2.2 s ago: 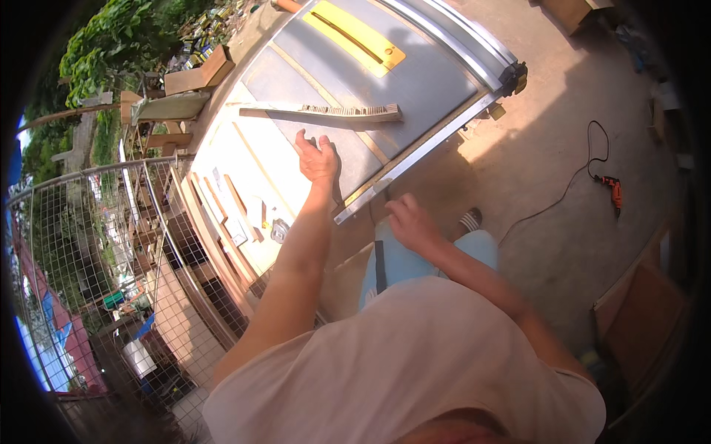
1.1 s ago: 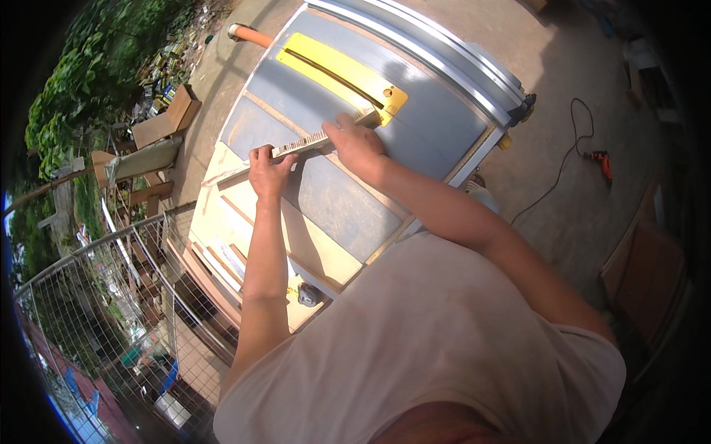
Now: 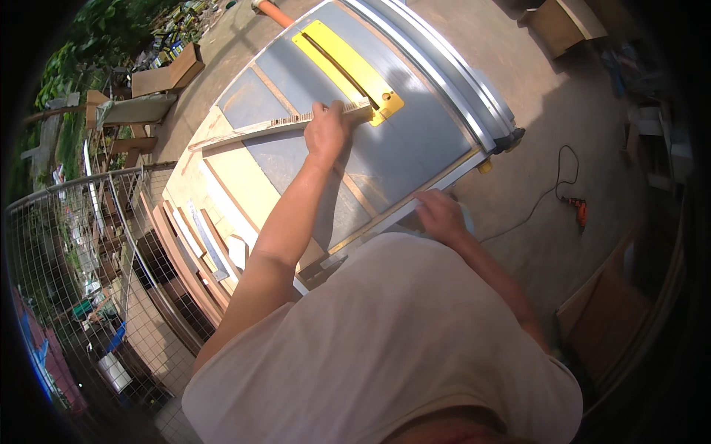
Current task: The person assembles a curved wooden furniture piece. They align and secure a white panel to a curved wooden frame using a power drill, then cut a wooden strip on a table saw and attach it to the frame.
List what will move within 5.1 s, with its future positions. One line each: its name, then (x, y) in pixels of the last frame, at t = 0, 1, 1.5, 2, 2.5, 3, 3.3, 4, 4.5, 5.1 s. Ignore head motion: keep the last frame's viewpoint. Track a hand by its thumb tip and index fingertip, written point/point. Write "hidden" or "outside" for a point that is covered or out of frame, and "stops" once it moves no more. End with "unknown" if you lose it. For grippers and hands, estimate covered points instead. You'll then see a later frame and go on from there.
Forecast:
kerf-cut wooden strip with white face: (280, 124) (279, 119) (280, 137) (281, 136) (276, 137) (258, 101) (242, 100) (513, 69) (506, 27) (438, 1)
left hand: (351, 117)/(341, 108) (342, 108)/(331, 101) (348, 131)/(337, 122) (342, 149)/(333, 114) (324, 152)/(312, 112) (275, 126)/(269, 81) (91, 94)/(217, 11) (394, 67)/(435, 34) (405, 69)/(408, 58) (383, 81)/(379, 72)
right hand: (420, 207)/(418, 196) (446, 210)/(446, 199) (453, 208)/(453, 197) (450, 212)/(451, 200) (455, 218)/(457, 207) (444, 217)/(441, 200) (443, 231)/(436, 190) (657, 155)/(630, 107) unknown

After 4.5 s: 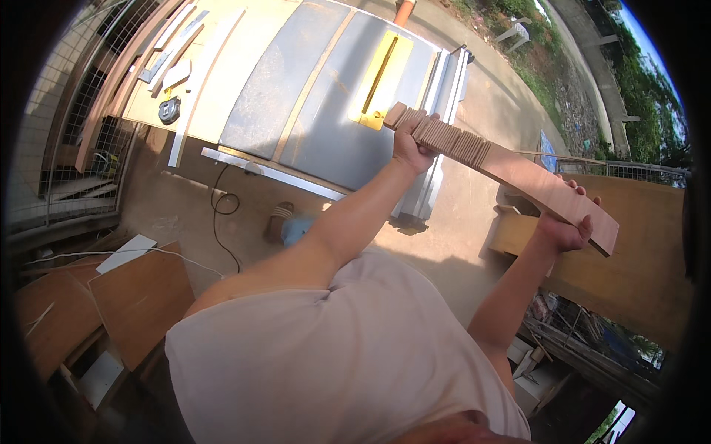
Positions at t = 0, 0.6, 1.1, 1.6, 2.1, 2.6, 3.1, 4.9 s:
kerf-cut wooden strip with white face: (498, 163) (482, 114) (479, 121) (479, 126) (480, 126) (478, 124) (479, 123) (478, 116)
left hand: (414, 116)/(424, 115) (390, 110)/(396, 104) (392, 105)/(403, 106) (377, 114)/(400, 117) (379, 112)/(400, 119) (374, 114)/(396, 119) (374, 113)/(395, 118) (377, 110)/(389, 115)
right hand: (588, 219)/(595, 197) (566, 114)/(571, 98) (557, 130)/(564, 115) (551, 146)/(561, 130) (551, 145)/(559, 130) (549, 141)/(557, 127) (549, 138)/(557, 125) (550, 125)/(560, 115)

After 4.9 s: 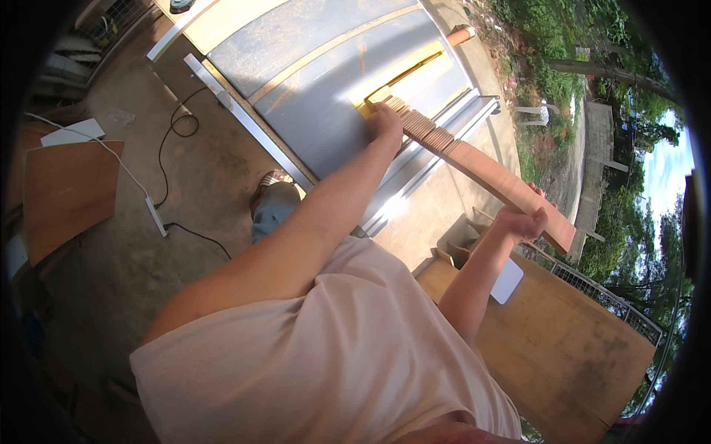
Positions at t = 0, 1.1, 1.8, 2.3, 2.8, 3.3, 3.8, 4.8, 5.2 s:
kerf-cut wooden strip with white face: (474, 163) (476, 158) (478, 161) (478, 161) (476, 159) (479, 159) (480, 154) (483, 148) (485, 147)
left hand: (377, 105)/(386, 115) (377, 101)/(386, 110) (379, 102)/(390, 108) (379, 101)/(388, 114) (376, 103)/(390, 106) (391, 111)/(389, 113) (390, 107)/(380, 110) (395, 116)/(385, 104) (399, 123)/(388, 109)
right hand: (540, 210)/(552, 204) (542, 201)/(552, 197) (541, 203)/(548, 197) (541, 202)/(540, 186) unknown

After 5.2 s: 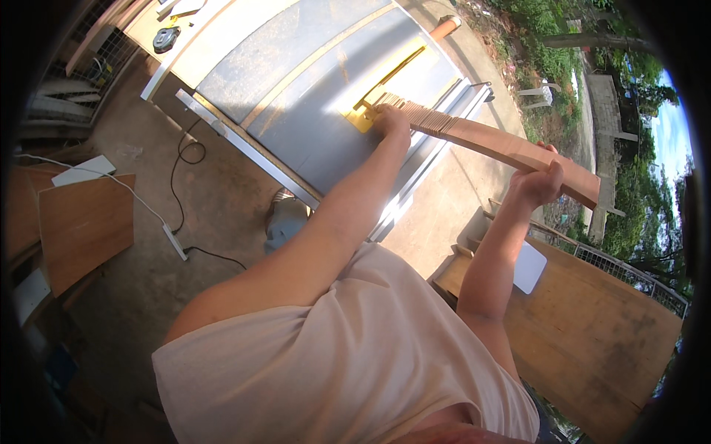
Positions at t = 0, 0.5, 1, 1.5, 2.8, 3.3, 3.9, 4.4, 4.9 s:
left hand: (394, 124)/(382, 111) (393, 117)/(382, 107) (394, 118)/(385, 107) (398, 124)/(389, 108) (403, 122)/(392, 108) (405, 115)/(394, 102) (392, 127)/(384, 110) stops
right hand: (552, 162)/(564, 159) (553, 155)/(566, 153) (554, 151)/(567, 150) (555, 148)/(568, 147) (553, 146)/(566, 146) (551, 145)/(556, 139) (547, 166)/(558, 164) (542, 176)/(557, 175) (544, 169)/(558, 169)

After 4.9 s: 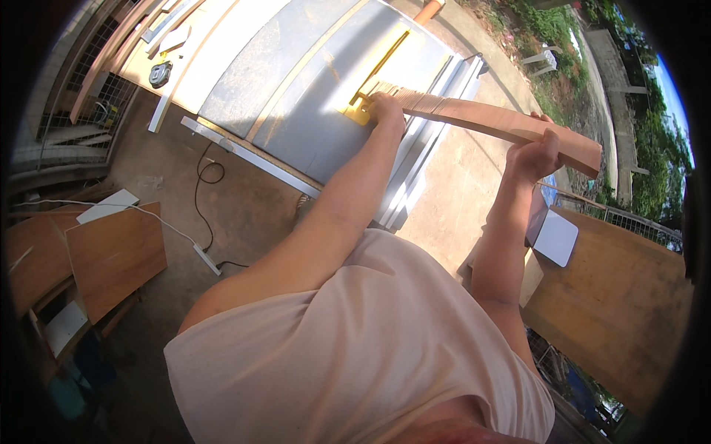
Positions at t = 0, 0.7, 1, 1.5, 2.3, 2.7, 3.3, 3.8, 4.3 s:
kerf-cut wooden strip with white face: (475, 115) (478, 111) (478, 109) (480, 110) (480, 101) (484, 98) (501, 210) (508, 299) (501, 317)
left hand: (393, 118)/(382, 106) (394, 115)/(387, 102) (395, 116)/(387, 101) (397, 115)/(390, 103) (405, 112)/(387, 97) (416, 91)/(399, 85) (492, 165)/(486, 164) (252, 193)/(254, 189) (276, 132)/(277, 125)
right hand: (548, 130)/(563, 129) (549, 125)/(563, 123) (550, 122)/(562, 122) (551, 120)/(560, 119) (550, 111)/(561, 110) (553, 115)/(569, 115) (520, 294)/(521, 274) (525, 358)/(527, 351) (466, 331)/(477, 323)

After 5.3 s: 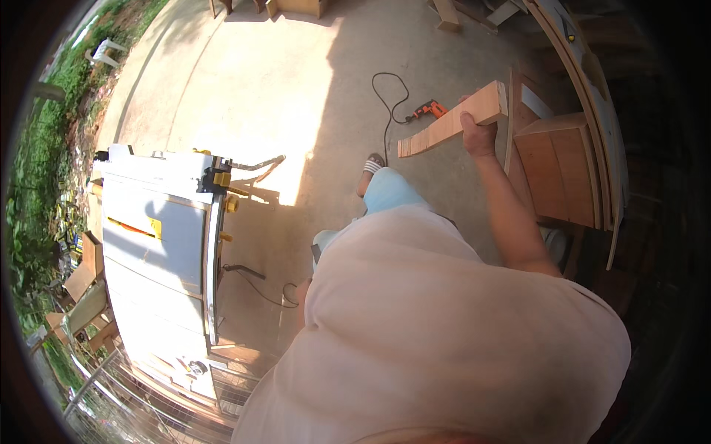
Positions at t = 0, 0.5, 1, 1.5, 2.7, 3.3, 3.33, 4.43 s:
kerf-cut wooden strip with white face: (447, 128) (480, 99) (506, 84) (500, 52) outside (504, 31) (503, 33) (539, 15)
left hand: (311, 271)/(315, 275) (285, 135)/(280, 141) (335, 49)/(330, 56) outside outside outside outside outside
right hand: (466, 115)/(470, 96) (540, 140)/(534, 131) (548, 140)/(545, 131) (540, 93)/(539, 85) (496, 28)/(490, 28) (496, 39)/(489, 39) (495, 41)/(488, 41) (519, 10)/(518, 14)

